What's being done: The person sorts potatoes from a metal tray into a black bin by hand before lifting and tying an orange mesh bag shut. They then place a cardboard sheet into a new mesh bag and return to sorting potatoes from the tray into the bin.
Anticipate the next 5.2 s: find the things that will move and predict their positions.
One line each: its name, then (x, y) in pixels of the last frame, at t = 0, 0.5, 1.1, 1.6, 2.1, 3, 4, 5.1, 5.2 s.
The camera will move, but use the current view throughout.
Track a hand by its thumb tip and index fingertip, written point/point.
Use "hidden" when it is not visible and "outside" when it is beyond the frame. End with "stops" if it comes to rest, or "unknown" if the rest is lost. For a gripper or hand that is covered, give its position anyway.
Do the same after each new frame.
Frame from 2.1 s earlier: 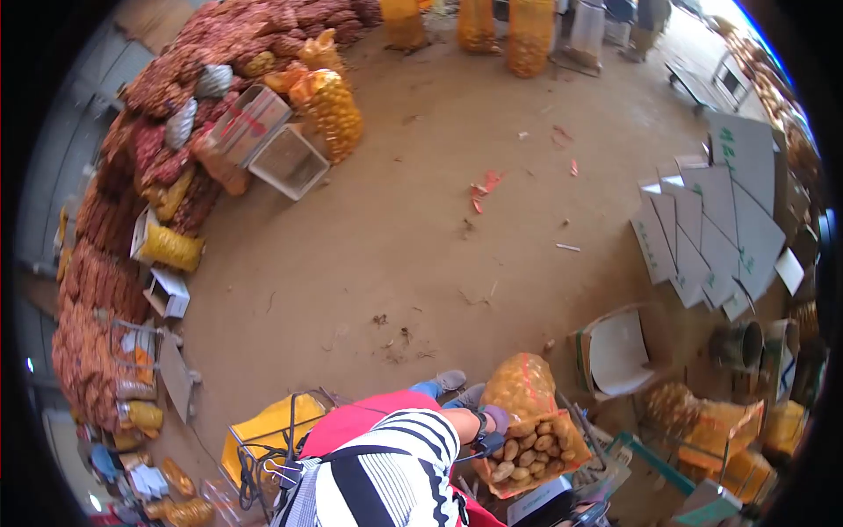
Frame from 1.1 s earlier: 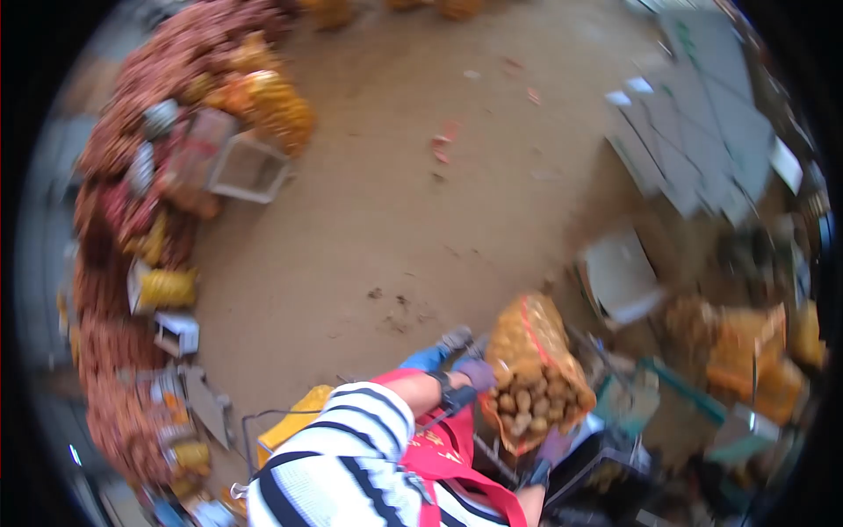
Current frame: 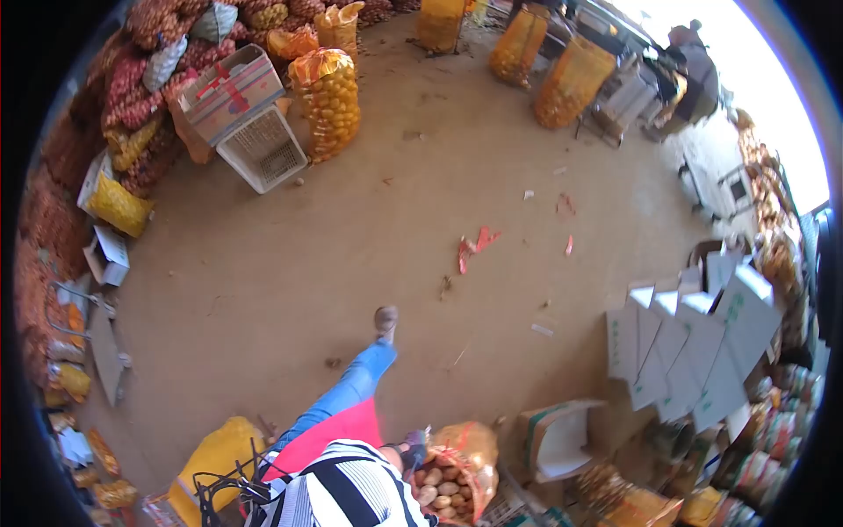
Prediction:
orange mesh bag filled with potatoes: (457, 472) (411, 308) (382, 135) (356, 106) (348, 85) (347, 84) (355, 71) (353, 71) (345, 70)
cardboard sheet: hidden hidden hidden hidden hidden (223, 97) (328, 53) (350, 73) (352, 73)
left hand: (369, 368)/(369, 367) (339, 291)/(342, 298) (336, 136)/(342, 142) (324, 125)/(330, 127) (313, 117)/(321, 116) (228, 87)/(227, 94) (333, 46)/(331, 48) (315, 93)/(311, 97) (303, 88)/(303, 91)
right hand: (460, 461)/(456, 457) (488, 338)/(480, 336) (437, 127)/(439, 131) (403, 81)/(401, 78) (377, 55)/(377, 54) (379, 49)/(381, 53) (374, 61)/(398, 52) (335, 77)/(328, 73) (341, 78)/(331, 74)

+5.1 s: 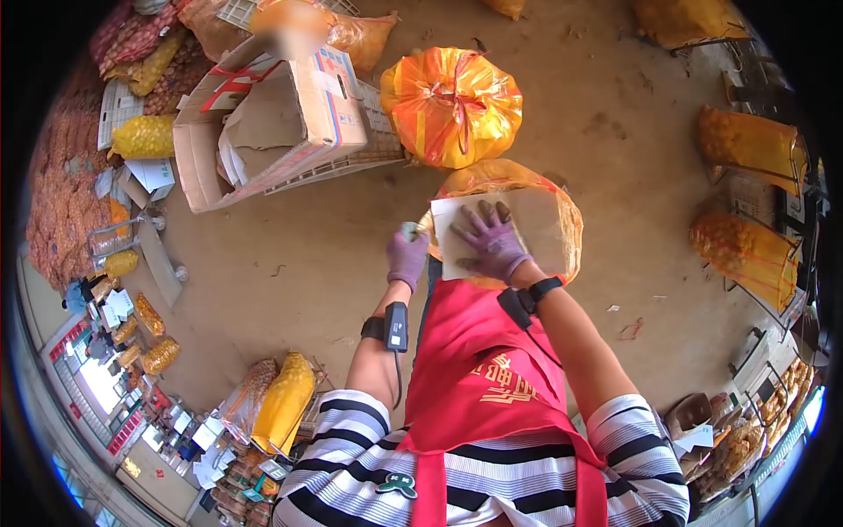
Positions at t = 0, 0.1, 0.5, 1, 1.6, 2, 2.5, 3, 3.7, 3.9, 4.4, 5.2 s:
orange mesh bag filled with potatoes: (507, 217) (493, 219) (497, 218) (494, 220) (497, 225) (499, 226) (505, 219) (497, 220) (496, 221) (497, 221) (494, 220) (548, 259)
left hand: (425, 235)/(418, 229) (404, 231)/(403, 231) (432, 276)/(424, 267) (429, 254)/(430, 250) (439, 262)/(437, 256) (437, 269)/(436, 263) (459, 268)/(461, 278) (439, 258)/(443, 262) (474, 264)/(470, 243) (491, 251)/(486, 232) (499, 253)/(494, 234) (516, 299)/(505, 307)
right hand: (465, 263)/(458, 223) (474, 265)/(464, 226) (460, 241)/(465, 203) (462, 270)/(448, 237) (457, 262)/(462, 237) (454, 267)/(460, 260) (465, 286)/(465, 277) (551, 203)/(555, 202) (594, 189)/(601, 181) (560, 202)/(577, 191) (577, 185)/(570, 180) (616, 345)/(614, 352)

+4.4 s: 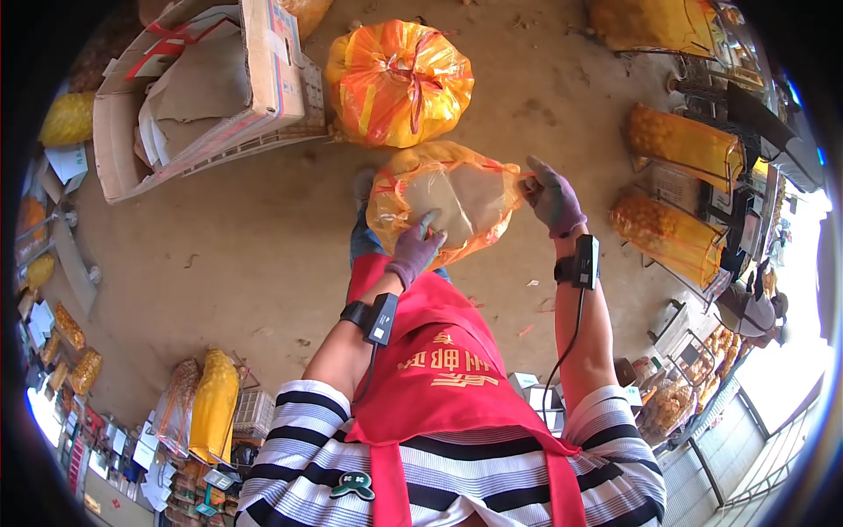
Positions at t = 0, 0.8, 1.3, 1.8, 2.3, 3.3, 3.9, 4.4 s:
orange mesh bag filled with potatoes: (441, 203) (501, 244) (557, 244) (493, 179) (508, 174) (490, 176) (492, 169) (490, 162)
left hand: (444, 237)/(438, 216) (463, 282)/(450, 291) (534, 278)/(512, 270) (481, 239)/(482, 253) (490, 232)/(495, 236) (534, 199)/(531, 174) (530, 182)/(527, 169) (503, 165)/(513, 161)
right hand: (531, 173)/(524, 167) (571, 323)/(568, 329) (595, 330)/(595, 343) (573, 231)/(580, 239) (515, 217)/(495, 206) (534, 220)/(529, 208) (529, 164)/(525, 168) (525, 205)/(524, 206)

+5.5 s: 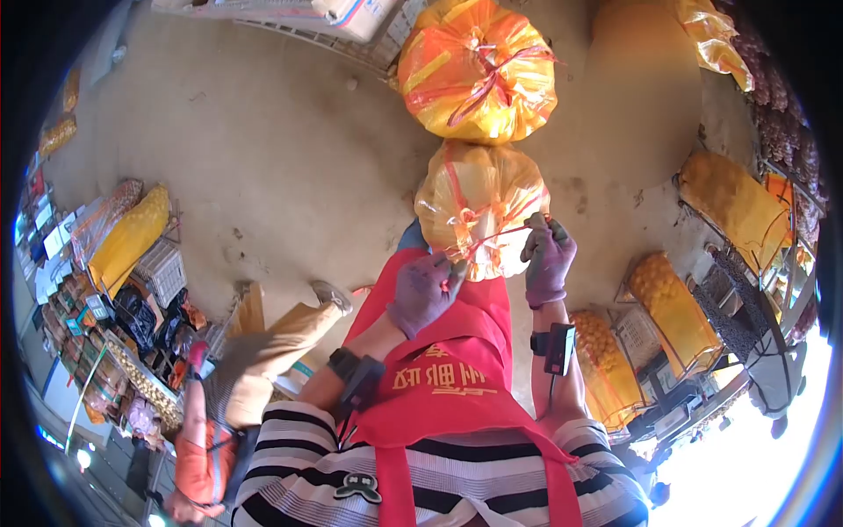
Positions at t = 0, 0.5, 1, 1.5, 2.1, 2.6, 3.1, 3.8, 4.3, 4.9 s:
orange mesh bag filled with potatoes: (481, 208) (485, 205) (482, 201) (483, 203) (482, 203) (493, 211) (519, 189) (488, 182) stops
left hand: (460, 268)/(451, 272) (483, 225)/(488, 235) (490, 220)/(495, 230) (497, 240)/(499, 233) (478, 242)/(475, 236) (454, 199)/(438, 183) (496, 173)/(470, 163) (373, 352)/(375, 347) (359, 388)/(366, 383) (379, 392)/(386, 386)
right hand: (535, 217)/(526, 228) (547, 209)/(539, 213) (505, 237)/(497, 217) (509, 228)/(500, 216) (502, 237)/(495, 226) (523, 203)/(543, 175) (562, 173)/(573, 155) (543, 199)/(564, 192) (463, 234)/(459, 198) (367, 243)/(370, 228)

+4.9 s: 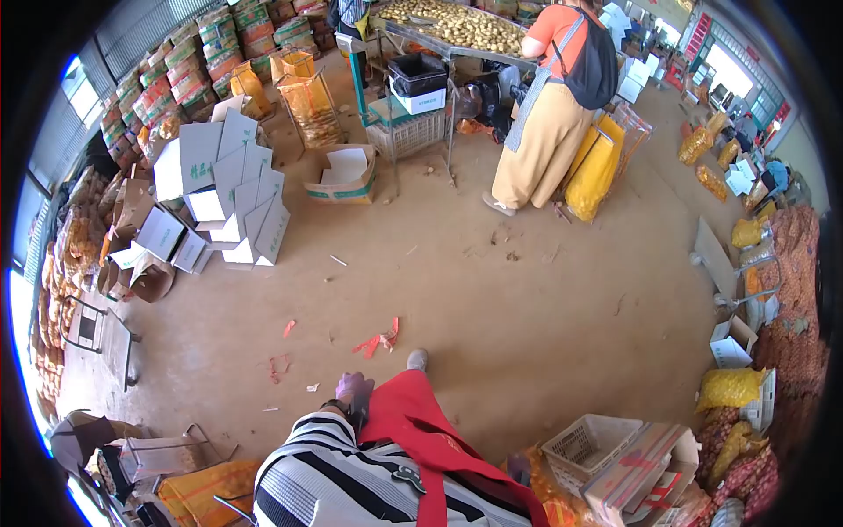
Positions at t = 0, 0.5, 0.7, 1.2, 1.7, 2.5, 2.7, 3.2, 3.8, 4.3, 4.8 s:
empty orange mesh bag: hidden hidden hidden hidden hidden hidden hidden (452, 91) (469, 87) (469, 113) (428, 119)
left hand: (371, 383)/(363, 381) (394, 253)/(389, 258) (404, 201)/(400, 207) (392, 115)/(388, 120) (390, 103)/(388, 107) (385, 100)/(384, 103) (385, 99)/(383, 102) (388, 102)/(382, 103) (435, 95)/(430, 96) (454, 116)/(457, 127) (409, 113)/(410, 119)
right hand: (504, 456)/(509, 459) (513, 333)/(519, 341) (526, 272)/(532, 279) (470, 118)/(476, 122) (471, 112)/(476, 115) (479, 143)/(480, 142) (483, 139)/(483, 138) (470, 78)/(466, 82) (492, 81)/(491, 84) (469, 108)/(469, 113) (460, 118)/(457, 127)

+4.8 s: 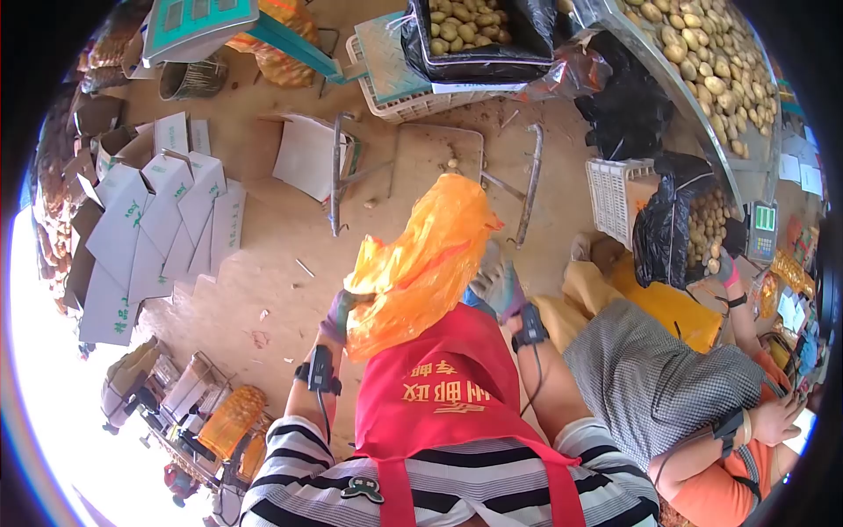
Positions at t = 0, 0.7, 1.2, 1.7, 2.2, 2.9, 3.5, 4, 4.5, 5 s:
empty orange mesh bag: (421, 263) (415, 209) (394, 206) (418, 210) (405, 216) (429, 227) (423, 240) (407, 209) (379, 192) (393, 179)
left hand: (370, 293)/(377, 277) (413, 230)/(399, 214) (397, 216)/(392, 205) (389, 266)/(373, 239) (339, 239)/(334, 220) (330, 274)/(323, 253) (357, 235)/(357, 212) (363, 259)/(359, 248) (353, 244)/(346, 229) (371, 238)/(348, 232)
right hand: (498, 259)/(486, 261) (429, 248)/(439, 217) (418, 242)/(421, 213) (483, 180)/(490, 165) (483, 187)/(476, 169) (540, 212)/(546, 186) (448, 261)/(459, 246) (398, 153)/(398, 154) (367, 137)/(376, 132) (418, 124)/(417, 121)

